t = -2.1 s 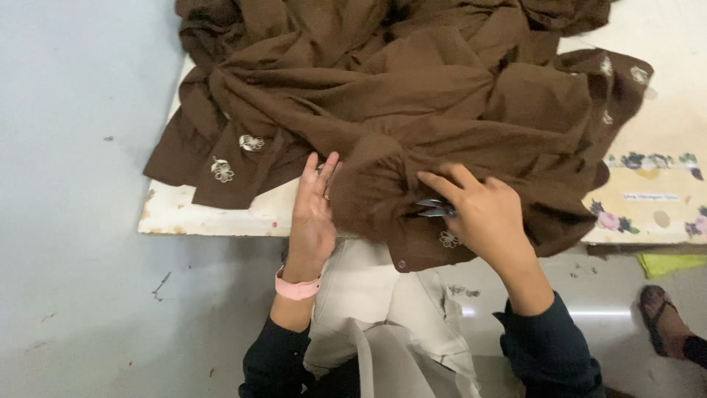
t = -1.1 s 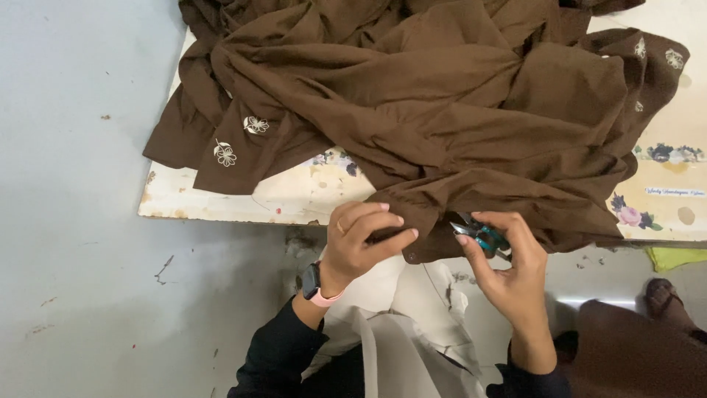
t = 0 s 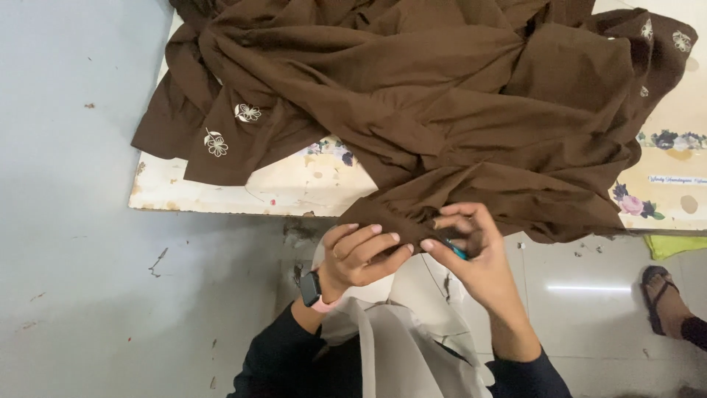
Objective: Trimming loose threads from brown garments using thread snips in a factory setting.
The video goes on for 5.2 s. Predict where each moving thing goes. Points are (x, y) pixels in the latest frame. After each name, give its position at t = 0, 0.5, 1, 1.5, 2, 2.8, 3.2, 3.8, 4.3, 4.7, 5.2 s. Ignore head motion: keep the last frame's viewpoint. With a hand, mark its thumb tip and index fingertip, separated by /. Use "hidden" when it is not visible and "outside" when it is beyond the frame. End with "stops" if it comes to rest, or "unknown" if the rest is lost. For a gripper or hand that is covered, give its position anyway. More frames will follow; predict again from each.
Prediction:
teal-handled thread snips: (455, 249) (466, 266) (485, 274) (466, 268) (471, 270) (502, 215) (480, 232) (487, 229) (497, 210) (463, 250) (468, 306)
left hand: (406, 244)/(408, 250) (408, 263)/(396, 214) (439, 263)/(433, 220) (440, 265)/(439, 228) (424, 260)/(401, 196) (408, 215)/(418, 226) (408, 215)/(417, 234) (410, 209)/(419, 226) (423, 233)/(426, 211) (387, 220)/(369, 183) (410, 226)/(418, 183)
right hand: (428, 241)/(446, 215) (437, 260)/(457, 234) (464, 269)/(487, 260) (461, 262)/(468, 264) (442, 271)/(477, 241) (470, 209)/(494, 190) (465, 233)/(471, 217) (468, 228)/(478, 211) (464, 197)/(472, 201) (445, 240)/(451, 224) (451, 269)/(433, 288)

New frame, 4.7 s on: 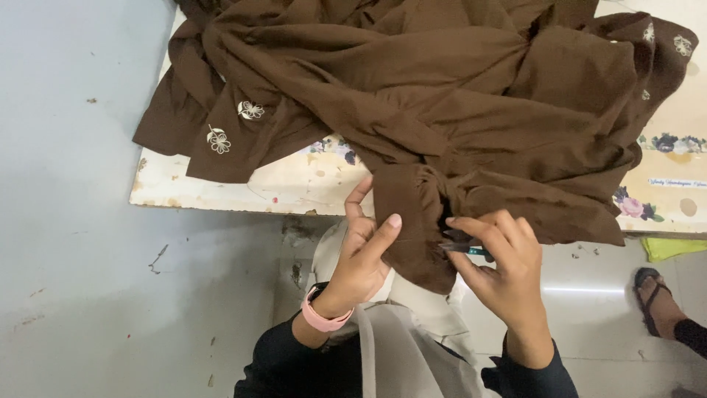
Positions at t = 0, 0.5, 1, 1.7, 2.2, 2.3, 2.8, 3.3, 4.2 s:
teal-handled thread snips: (466, 249) (471, 304) (477, 252) (465, 248) (473, 258) (457, 271) (477, 273) (482, 271) (492, 266)
left hand: (391, 219)/(372, 182) (415, 224)/(423, 181) (416, 235)/(393, 163) (422, 240)/(399, 172) (422, 241)/(401, 174) (423, 242)/(400, 172) (426, 235)/(381, 162) (400, 214)/(356, 161) (435, 237)/(418, 184)
right hand: (448, 238)/(454, 223) (455, 268)/(436, 285) (454, 252)/(472, 241) (460, 240)/(467, 239) (452, 245)/(470, 236) (452, 247)/(454, 237) (448, 248)/(457, 248) (528, 231)/(517, 243) (456, 237)/(479, 222)

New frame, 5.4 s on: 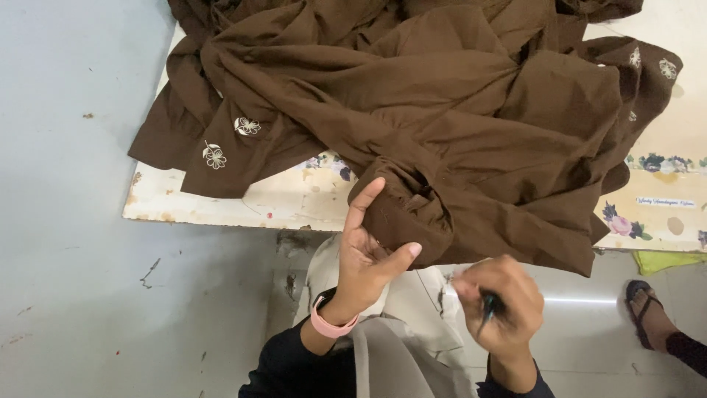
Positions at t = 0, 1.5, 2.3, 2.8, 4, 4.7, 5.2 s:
teal-handled thread snips: (488, 307) (481, 263) (504, 259) (499, 271) (490, 299) (465, 268) (461, 295)
left hand: (418, 246)/(385, 181) (404, 274)/(407, 230) (438, 267)/(447, 262) (427, 255)/(444, 270) (389, 242)/(432, 255) (388, 239)/(426, 253) (410, 255)/(432, 244)
right hand: (458, 286)/(460, 284) (450, 253)/(453, 252) (483, 234)/(484, 236) (472, 273)/(490, 253) (464, 276)/(462, 279) (454, 262)/(465, 265) (442, 267)/(456, 254)

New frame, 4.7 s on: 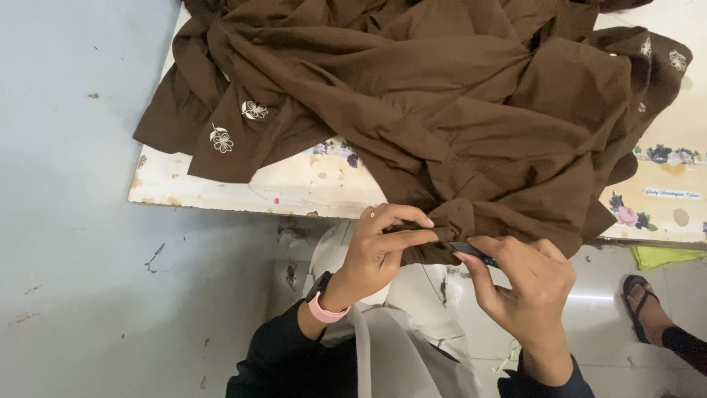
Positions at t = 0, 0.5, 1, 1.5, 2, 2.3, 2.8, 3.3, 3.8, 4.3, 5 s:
teal-handled thread snips: (475, 253) (471, 280) (467, 239) (461, 235) (465, 251) (456, 231) (431, 240) (433, 232) (430, 245) (412, 284) (365, 320)
left hand: (397, 224)/(436, 238) (419, 241)/(442, 230) (424, 248)/(443, 227) (423, 249)/(441, 227) (361, 224)/(380, 207) (332, 228)/(347, 196) (383, 230)/(380, 226) (230, 249)/(214, 236) (341, 258)/(376, 253) (347, 259)/(334, 267) (359, 247)/(346, 242)
right hand: (464, 247)/(475, 250) (452, 253)/(467, 239) (469, 237)/(484, 238) (480, 232)/(477, 241) (436, 251)/(424, 229) (420, 231)/(431, 211) (395, 232)/(404, 225) (393, 225)/(408, 222) (392, 238)/(399, 220) (413, 265)/(396, 256) (364, 275)/(366, 277)

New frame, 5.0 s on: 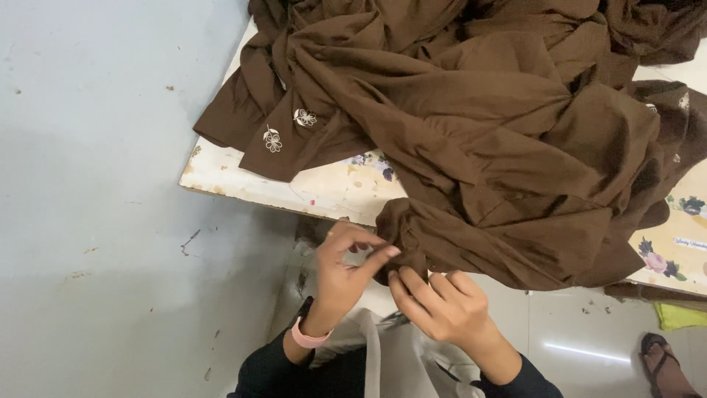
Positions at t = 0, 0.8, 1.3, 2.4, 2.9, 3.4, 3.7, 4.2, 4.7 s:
teal-handled thread snips: (394, 321) (429, 319) (428, 309) (429, 313) (413, 331) (593, 318) (676, 311) (576, 269) (573, 257)
brown garment with embroidered flowers: (464, 138) (469, 139) (467, 140) (450, 147) (453, 145) (464, 141) (470, 144) (447, 174) (444, 167)
left hand: (394, 252)/(381, 247) (416, 284)/(415, 272) (391, 267)/(406, 270) (401, 286)/(380, 266) (390, 295)/(418, 284) (384, 210)/(395, 171) (330, 113)/(348, 110) (347, 296)/(350, 272) (326, 196)/(316, 194)
right hand: (399, 278)/(399, 280) (432, 285)/(430, 280) (450, 273)/(419, 262) (437, 280)/(417, 281) (422, 296)/(422, 295) (622, 310)/(611, 293) (649, 313)/(659, 297) (542, 255)/(560, 226) (568, 235)/(562, 226)

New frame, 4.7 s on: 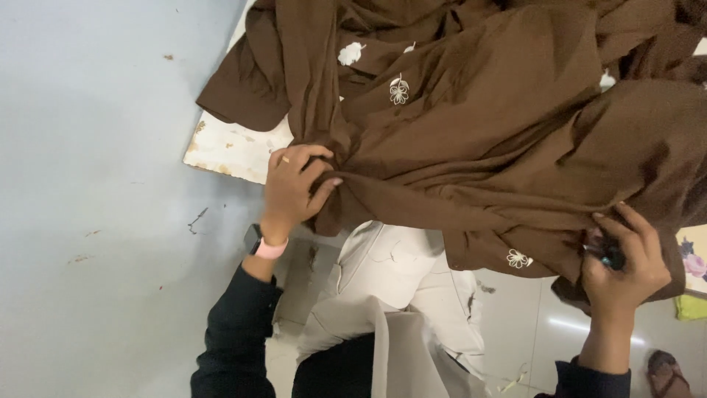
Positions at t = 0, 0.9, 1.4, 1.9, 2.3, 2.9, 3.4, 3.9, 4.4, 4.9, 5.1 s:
teal-handled thread snips: (606, 253) (636, 252) (552, 335) outside outside outside outside outside outside outside outside
brown garment with embroidered flowers: (470, 149) (456, 181) outside outside outside outside outside outside outside outside outside
left hand: (337, 178)/(327, 174) (314, 182)/(316, 184) outside outside outside outside outside outside outside outside outside
right hand: (603, 229)/(598, 218) (624, 217)/(631, 208) unknown

